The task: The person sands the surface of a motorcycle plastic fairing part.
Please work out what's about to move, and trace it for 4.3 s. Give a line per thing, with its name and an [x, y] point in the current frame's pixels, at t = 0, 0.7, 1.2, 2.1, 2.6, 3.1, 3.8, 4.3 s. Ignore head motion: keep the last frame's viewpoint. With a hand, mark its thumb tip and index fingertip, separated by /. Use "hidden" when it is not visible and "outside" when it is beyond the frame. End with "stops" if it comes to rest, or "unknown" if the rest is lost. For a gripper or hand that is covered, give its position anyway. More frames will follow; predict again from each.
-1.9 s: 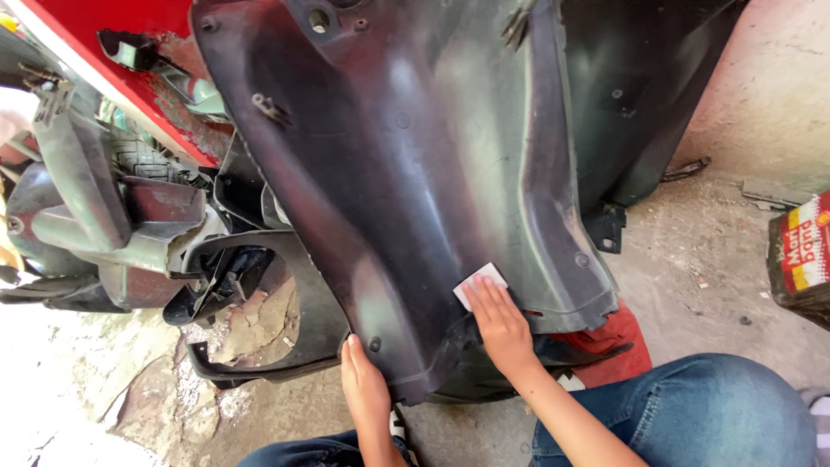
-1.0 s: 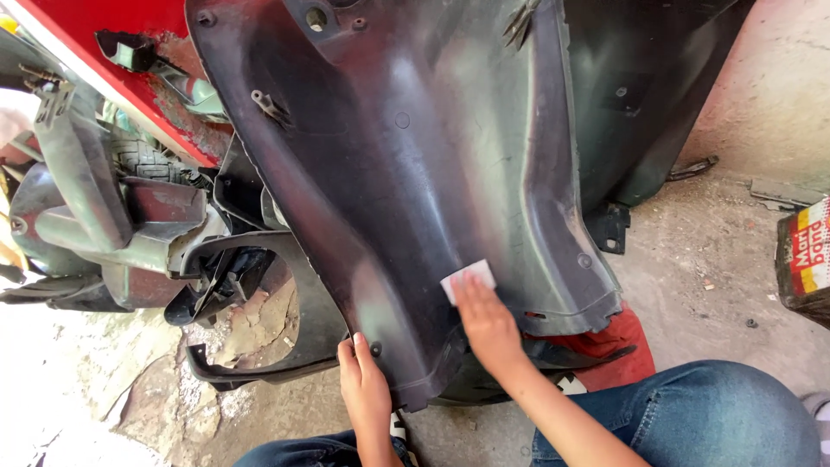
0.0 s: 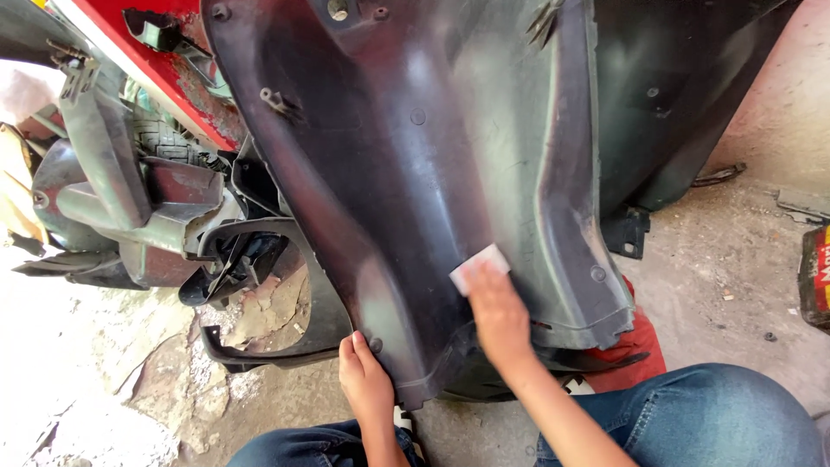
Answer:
small white sandpaper piece: [480, 269] [454, 280] [472, 261] [478, 256] [481, 248] [461, 259] [467, 240] [448, 253]
right hand: [483, 296]/[467, 267] [467, 307]/[446, 277] [483, 289]/[461, 260] [476, 285]/[463, 257] [485, 279]/[468, 249] [470, 285]/[453, 257] [471, 269]/[457, 239] [457, 280]/[443, 250]

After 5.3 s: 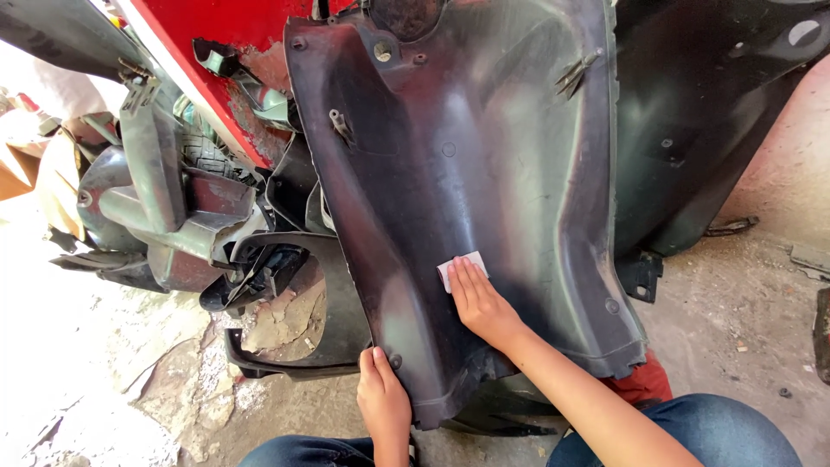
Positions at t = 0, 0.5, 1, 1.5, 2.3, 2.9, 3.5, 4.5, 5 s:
small white sandpaper piece: [463, 271] [462, 265] [453, 257] [465, 225] [471, 214] [439, 219] [477, 171] [432, 177] [452, 154]
right hand: [466, 292]/[455, 265] [466, 287]/[457, 259] [462, 280]/[448, 250] [470, 251]/[458, 223] [464, 241]/[448, 214] [450, 238]/[440, 213] [469, 196]/[464, 170] [440, 200]/[430, 174] [453, 181]/[444, 154]

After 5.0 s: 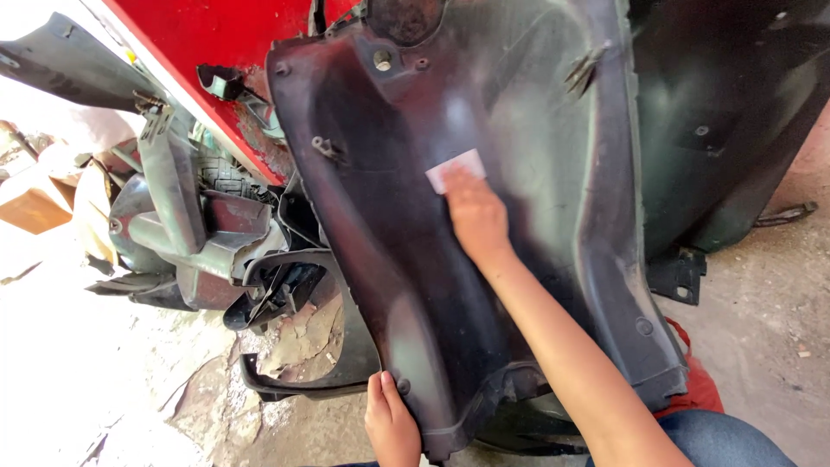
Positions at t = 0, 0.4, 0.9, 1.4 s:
small white sandpaper piece: [455, 171] [467, 163] [481, 179] [462, 208]
left hand: [384, 375]/[390, 375] [383, 376]/[389, 374] [396, 372]/[386, 372] [408, 364]/[396, 368]
right hand: [457, 198]/[446, 171] [462, 191]/[454, 168] [474, 206]/[467, 181] [466, 235]/[458, 206]

